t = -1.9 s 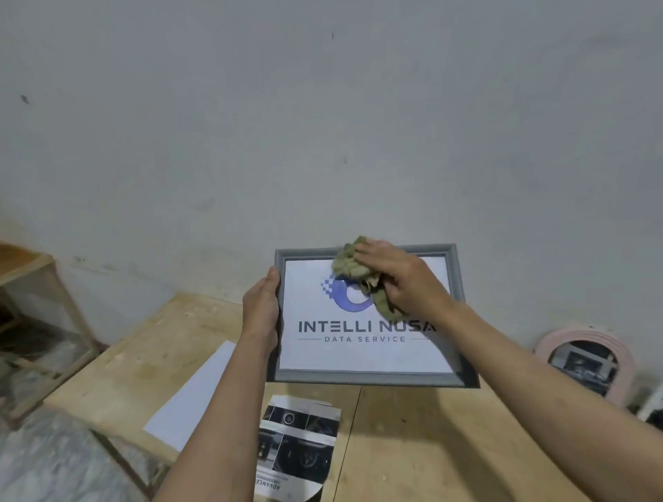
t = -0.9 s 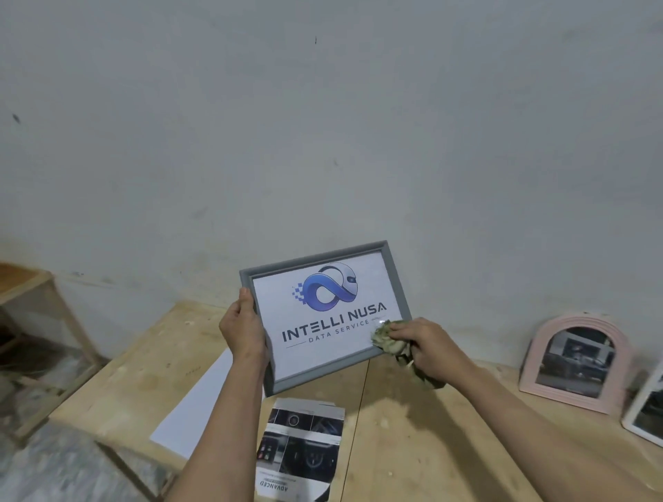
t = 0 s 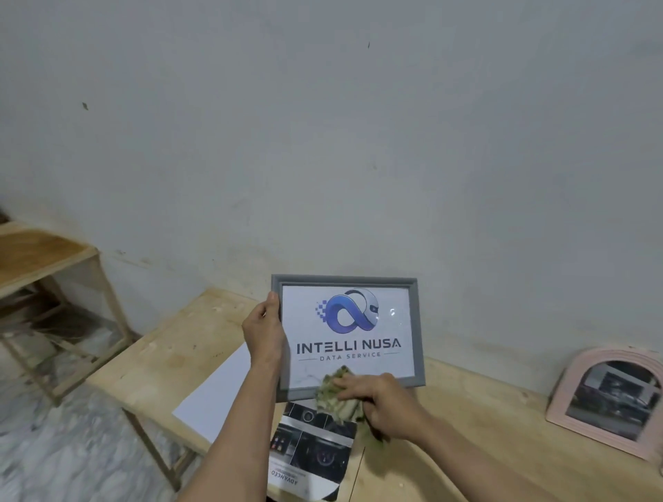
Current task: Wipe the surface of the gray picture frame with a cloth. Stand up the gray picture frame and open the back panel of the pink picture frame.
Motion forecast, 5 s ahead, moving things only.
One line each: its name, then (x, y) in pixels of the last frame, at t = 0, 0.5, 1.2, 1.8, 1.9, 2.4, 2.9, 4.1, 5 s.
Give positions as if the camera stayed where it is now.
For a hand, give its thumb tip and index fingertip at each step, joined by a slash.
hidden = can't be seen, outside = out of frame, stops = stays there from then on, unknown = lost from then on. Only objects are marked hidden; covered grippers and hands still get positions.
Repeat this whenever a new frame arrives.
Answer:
gray picture frame: (348, 335) (327, 350) (296, 368) (318, 352) (332, 346) (444, 325) (471, 348) stops
green cloth: (340, 398) (359, 346) (356, 343) hidden hidden hidden (363, 345) stops
pink arched picture frame: (611, 400) (611, 400) (611, 400) (611, 400) (611, 400) (611, 400) (611, 400) (611, 400) (640, 380)
left hand: (273, 294)/(286, 311) (265, 317)/(276, 327) (245, 338)/(252, 348) (259, 323)/(269, 334) (269, 316)/(277, 331) (380, 309)/(382, 300) (417, 328)/(416, 323) (424, 327)/(415, 319) (576, 362)/(575, 360)
right hand: (369, 400)/(337, 389) (379, 342)/(356, 330) (366, 338)/(359, 337) (373, 328)/(369, 329) (390, 327)/(384, 321) (518, 332)/(513, 325) (534, 363)/(534, 364) (537, 378)/(542, 375) (654, 405)/outside

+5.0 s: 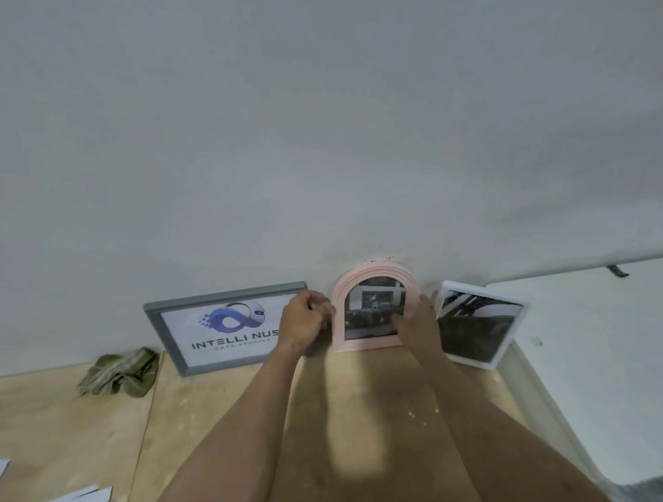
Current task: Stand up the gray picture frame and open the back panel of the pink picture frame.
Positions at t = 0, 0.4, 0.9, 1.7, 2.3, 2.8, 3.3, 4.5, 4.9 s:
pink arched picture frame: (375, 307) (370, 311) (345, 349) (278, 490) outside outside outside outside outside
brown arched back panel: hidden hidden (345, 341) (270, 490) outside outside outside (451, 477) (444, 469)
arched photo sheet with white back: (374, 308) (370, 314) (346, 380) outside outside outside outside outside outside
left hand: (326, 305)/(326, 302) (341, 295)/(342, 300) (301, 334)/(313, 339) outside outside outside outside (365, 497)/outside outside
right hand: (397, 315)/(413, 298) (412, 302)/(412, 300) (368, 384)/(369, 381) outside outside outside outside outside outside

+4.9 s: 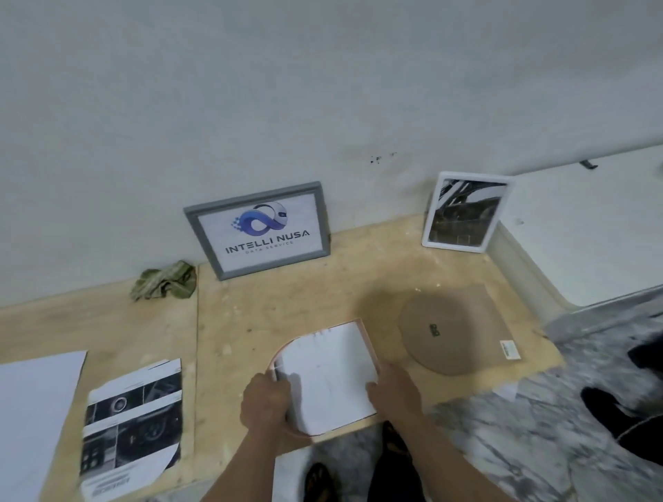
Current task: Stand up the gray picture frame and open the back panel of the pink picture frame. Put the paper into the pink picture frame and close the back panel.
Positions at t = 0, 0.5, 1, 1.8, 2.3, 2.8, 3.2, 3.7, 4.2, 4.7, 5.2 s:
arched photo sheet with white back: (326, 378) (328, 379) (331, 381) (154, 390) (20, 439) (2, 454) stops
arched car brochure sheet printed ADVANCED: (132, 431) (132, 431) (132, 431) (132, 431) (132, 431) (132, 431) (136, 429) (126, 423) (227, 346) (336, 386) (335, 376)
left hand: (278, 367)/(272, 387) (285, 388)/(281, 392) (284, 396)/(286, 388) (101, 458)/(103, 459) outside outside (93, 496)/outside (94, 497)/(106, 501) (177, 395)/(177, 397) (275, 401)/(274, 399) (280, 380)/(281, 379)
right hand: (373, 380)/(375, 370) (372, 386)/(377, 379) (386, 374)/(389, 374) (189, 360)/(198, 362) (39, 384)/(38, 390) (74, 379)/(73, 382) (141, 377)/(145, 368) (161, 368)/(166, 369) (267, 318)/(267, 320) (384, 380)/(389, 382) (378, 360)/(379, 368)

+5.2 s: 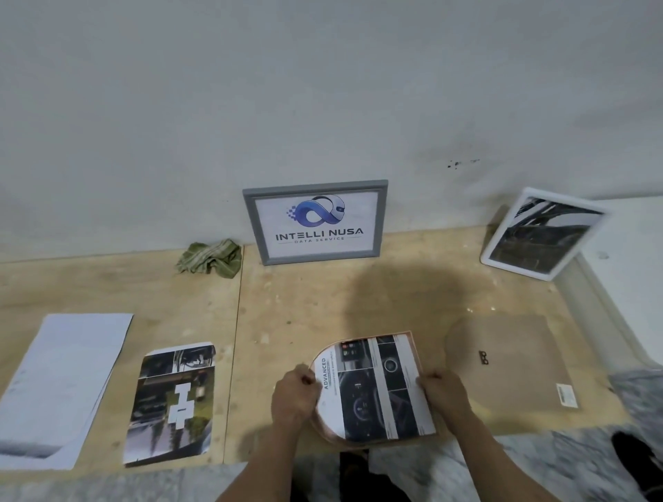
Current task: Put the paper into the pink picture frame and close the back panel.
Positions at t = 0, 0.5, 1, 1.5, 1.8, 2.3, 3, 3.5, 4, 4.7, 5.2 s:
pink arched picture frame: (371, 389) (371, 389) (371, 389) (371, 389) (371, 389) (371, 389) (371, 389) (365, 384) (361, 341) (368, 361) (372, 339)
brown arched back panel: (509, 361) (509, 361) (530, 364) (548, 351) (526, 345) (381, 393) (382, 399) (376, 404) (370, 378) (386, 427) hidden
left hand: (316, 383)/(318, 381) (333, 385)/(325, 362) (403, 362)/(405, 356) (456, 344)/(444, 349) (424, 345)/(435, 347) (302, 398)/(307, 397) (315, 398)/(314, 401) (306, 401)/(310, 401) (332, 397)/(311, 348) (308, 382)/(308, 375) (334, 353)/(342, 363)
right hand: (421, 382)/(421, 391) (404, 377)/(402, 357) (485, 379)/(487, 367) (568, 383)/(571, 375) (560, 365)/(552, 366) (425, 382)/(422, 388) (421, 389)/(421, 388) (424, 389)/(418, 386) (407, 386)/(411, 367) (430, 347)/(426, 351) (394, 439)/(378, 433)

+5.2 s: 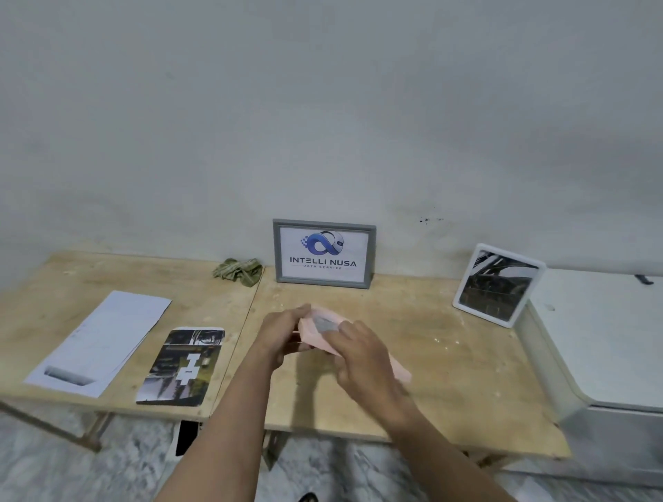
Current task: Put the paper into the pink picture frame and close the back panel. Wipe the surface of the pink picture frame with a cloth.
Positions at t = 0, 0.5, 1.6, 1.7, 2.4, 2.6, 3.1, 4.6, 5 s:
green cloth: (239, 271) (239, 271) (235, 269) (234, 273) (191, 261) (180, 313) (136, 303) (171, 364) (161, 259)
pink arched picture frame: (347, 342) (277, 343) (175, 299) (173, 300) (192, 284) (176, 290) (144, 296) (35, 320) (73, 304)
arched car brochure sheet printed ADVANCED: (327, 325) (279, 337) (175, 300) (174, 300) (192, 286) (178, 290) (149, 293) (48, 316) (85, 299)
left hand: (307, 305)/(313, 320) (228, 349)/(240, 346) (133, 303)/(143, 304) (133, 302)/(142, 304) (154, 281)/(164, 285) (139, 289)/(151, 291) (96, 302)/(109, 302) outside (7, 297)/(20, 311)
right hand: (332, 354)/(320, 340) (324, 324)/(322, 343) (225, 266)/(234, 263) (230, 267)/(234, 257) (194, 242)/(179, 237) (185, 283)/(166, 288) (124, 296)/(96, 293) (129, 361)/(122, 363) (124, 273)/(104, 260)

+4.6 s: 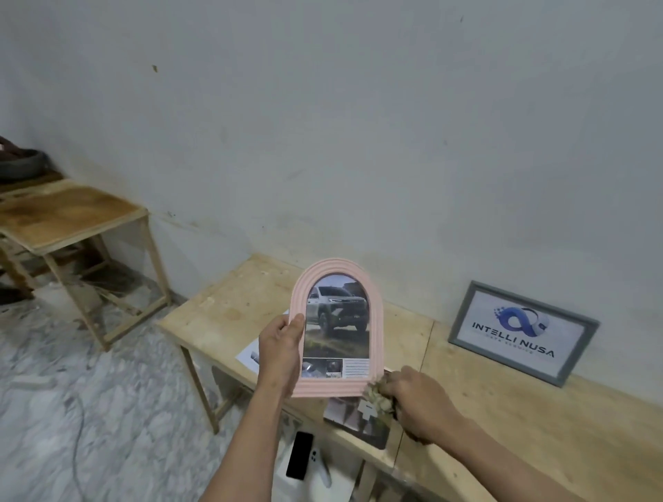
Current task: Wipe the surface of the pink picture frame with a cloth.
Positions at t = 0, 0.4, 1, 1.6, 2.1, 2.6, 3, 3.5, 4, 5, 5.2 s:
green cloth: (375, 398) (394, 296) (368, 279) (362, 295) (332, 301) (365, 251) (334, 361) (340, 276) (347, 360) (392, 326) (341, 342)
pink arched picture frame: (337, 329) (372, 325) (392, 341) (372, 333) (361, 319) (370, 330) (358, 290) (389, 299) (353, 306) (351, 300) (374, 293)
arched car brochure sheet printed ADVANCED: (337, 326) (372, 322) (381, 343) (366, 333) (359, 315) (368, 323) (357, 288) (392, 292) (352, 301) (351, 295) (372, 288)
left hand: (304, 310)/(305, 327) (332, 305)/(337, 319) (350, 317)/(347, 340) (327, 309)/(335, 325) (320, 301)/(326, 317) (329, 295)/(327, 316) (311, 278)/(323, 287) (319, 261)/(352, 276) (310, 277)/(326, 288) (318, 286)/(314, 275) (334, 282)/(331, 273)
right hand: (393, 393)/(377, 391) (410, 310)/(393, 293) (374, 309)/(363, 274) (381, 293)/(370, 272) (339, 312)/(320, 288) (390, 280)/(371, 252) (351, 367)/(329, 370) (350, 291)/(327, 265) (367, 355)/(343, 356) (398, 355)/(385, 320) (355, 356)/(325, 323)

